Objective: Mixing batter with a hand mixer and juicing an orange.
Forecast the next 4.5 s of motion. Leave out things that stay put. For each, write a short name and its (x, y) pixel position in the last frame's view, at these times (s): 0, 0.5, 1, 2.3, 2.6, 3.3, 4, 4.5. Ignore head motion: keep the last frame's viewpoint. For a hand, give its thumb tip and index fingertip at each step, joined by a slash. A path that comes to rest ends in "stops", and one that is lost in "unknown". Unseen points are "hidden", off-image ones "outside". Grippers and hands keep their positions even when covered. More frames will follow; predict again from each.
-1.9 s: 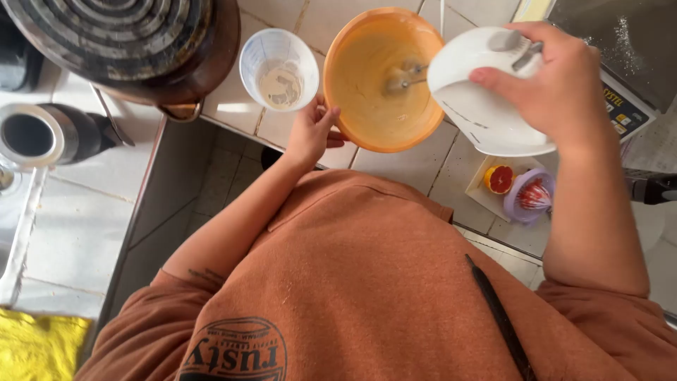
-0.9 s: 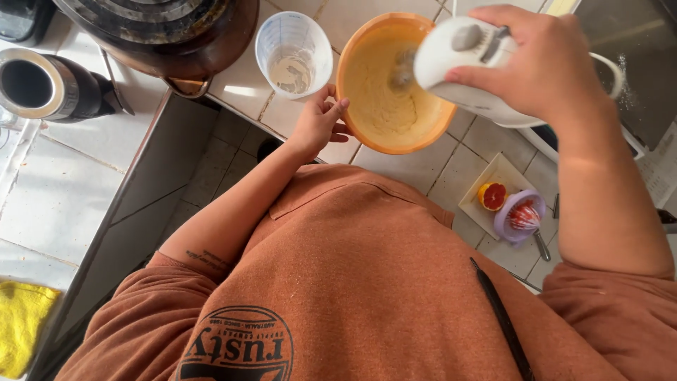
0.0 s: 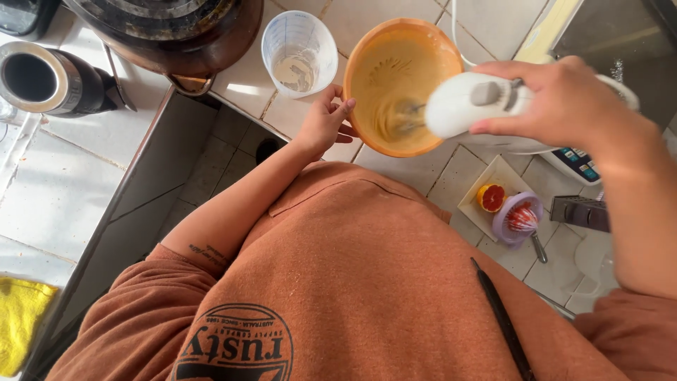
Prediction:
white electric hand mixer: (487, 109) (481, 106) (481, 101) (475, 64) (454, 86) (476, 103) (493, 117) (504, 118)
left hand: (352, 99)/(351, 100) (352, 95)/(352, 98) (350, 91)/(352, 95) (356, 87)/(359, 92) (355, 86)/(358, 91) stops
right hand: (479, 133)/(481, 71) (479, 131)/(474, 72) (482, 128)/(475, 69) (469, 90)/(487, 35) (452, 114)/(452, 49) unknown

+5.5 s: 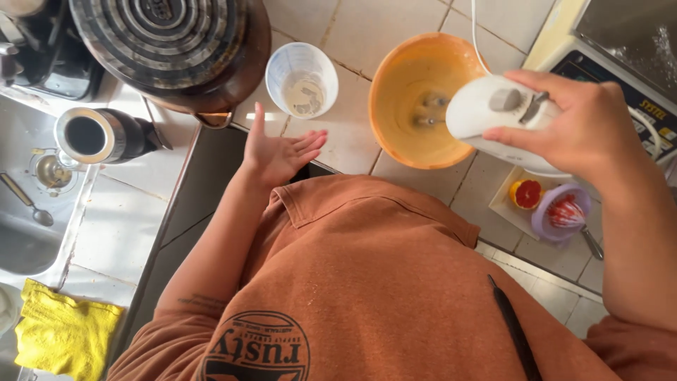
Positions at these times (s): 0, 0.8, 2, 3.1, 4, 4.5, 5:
white electric hand mixer: (506, 119) (490, 124) (500, 122) (501, 119) (504, 113) (507, 116) (511, 118)
clear plastic measuring cup: (301, 81) (393, 41) (408, 42) (454, 42) (436, 45) (470, 58) (476, 63)
left hand: (264, 110)/(306, 126) (391, 61)/(344, 4) (406, 59)/outside (426, 45)/(404, 4) (409, 23)/outside (419, 24)/(403, 18) unknown
right hand: (489, 137)/(512, 75) (475, 151)/(492, 86) (484, 145)/(503, 80) (485, 140)/(507, 79) (490, 129)/(513, 73) (496, 126)/(519, 73) (502, 131)/(527, 76)

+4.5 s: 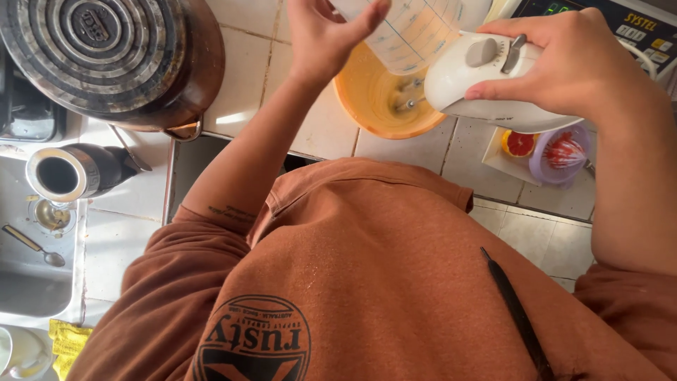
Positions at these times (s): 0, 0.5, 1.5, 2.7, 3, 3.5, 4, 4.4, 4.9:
white electric hand mixer: (484, 79) (490, 81) (498, 81) (490, 74) (490, 79) (493, 84) (494, 93) (437, 79) (433, 89)
clear plastic measuring cup: (418, 26) (421, 32) (427, 45) (284, 47) (253, 55) stops
orange mixing bowl: (396, 73) (396, 73) (396, 73) (396, 73) (396, 73) (396, 73) (396, 73) (394, 91) (381, 90)
right hand: (473, 92)/(491, 28) (482, 97)/(501, 30) (480, 95)/(503, 31) (470, 75)/(492, 19) (477, 82)/(496, 25) (481, 84)/(500, 29) (480, 94)/(497, 36) (434, 92)/(443, 32) (428, 105)/(429, 43)

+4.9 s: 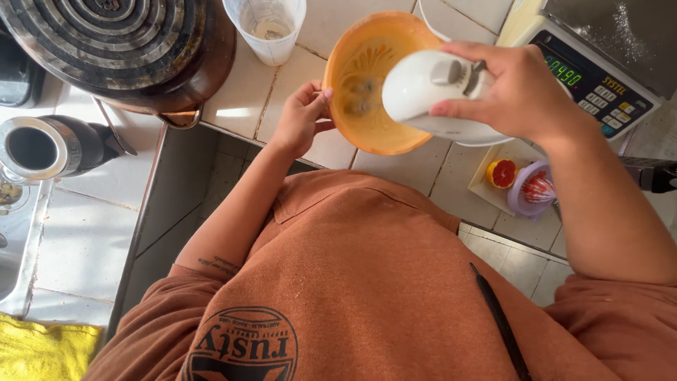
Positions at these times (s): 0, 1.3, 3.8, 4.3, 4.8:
white electric hand mixer: (444, 95) (525, 94) (567, 48) (576, 103) (570, 117)
clear plastic measuring cup: (267, 23) (267, 23) (267, 23) (267, 23) outside
left hand: (331, 94)/(334, 98) (329, 120)/(321, 139) unknown
right hand: (438, 111)/(448, 47) (474, 100)/(506, 47) (472, 161)/(503, 111) (493, 164)/(509, 134) (510, 160)/(512, 148)

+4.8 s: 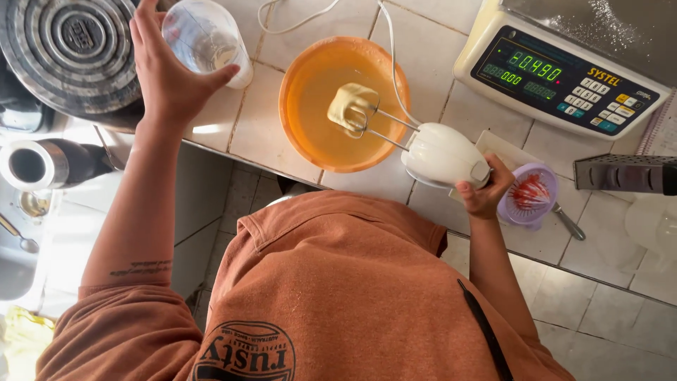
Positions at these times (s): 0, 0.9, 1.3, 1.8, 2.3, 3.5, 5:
white electric hand mixer: (444, 157) (462, 152) stops
clear plastic measuring cup: (208, 42) (200, 63) (384, 123) (371, 67) (367, 87) (359, 62) (407, 5)
metal table knife: (566, 220) (566, 220) (566, 220) (566, 220) (566, 220) (598, 193) (484, 131)
left hand: (229, 73)/(159, 1) (236, 91)/(140, 35) (382, 181)/(351, 107) (384, 133)/(361, 34) (369, 118)/(360, 43) (380, 97)/(344, 8) outside
right hand: (461, 185)/(474, 169) (501, 166)/(513, 141) (444, 86)/(385, 81) (376, 108)/(400, 34) (373, 168)/outside (592, 212)/(602, 192) (479, 150)/(473, 113)

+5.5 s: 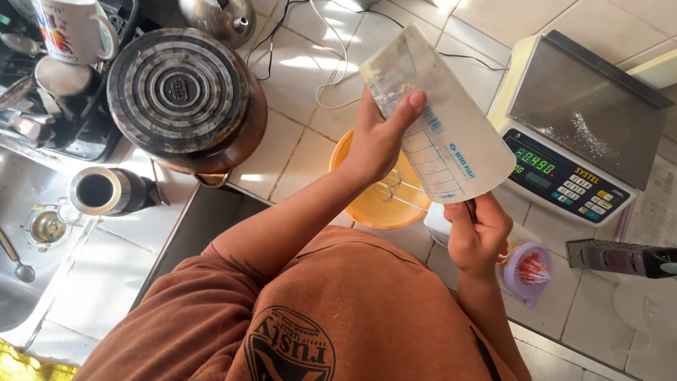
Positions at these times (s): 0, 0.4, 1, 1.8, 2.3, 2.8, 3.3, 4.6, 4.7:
clear plastic measuring cup: (436, 116) (437, 117) (441, 107) (456, 106) (450, 105) (453, 101) (460, 103) stops
metal table knife: (449, 159) (450, 152) (455, 138) (460, 138) (473, 139) (473, 145) (492, 142) (492, 145) (482, 146)
left hand: (416, 96)/(408, 74) (422, 89)/(425, 71) (416, 71)/(428, 60) (423, 66)/(435, 63) (430, 73)/(450, 71) (440, 65)/(454, 56) (439, 62)/(459, 63) (447, 66)/(470, 71) (445, 68)/(468, 71)
right hand: (452, 196)/(448, 186) (467, 191)/(467, 178) (490, 176)/(485, 167) (489, 181)/(476, 165) (488, 180)/(490, 160) (489, 183)/(494, 156) (500, 182)/(505, 156) (504, 194)/(515, 161) (497, 191)/(507, 163)

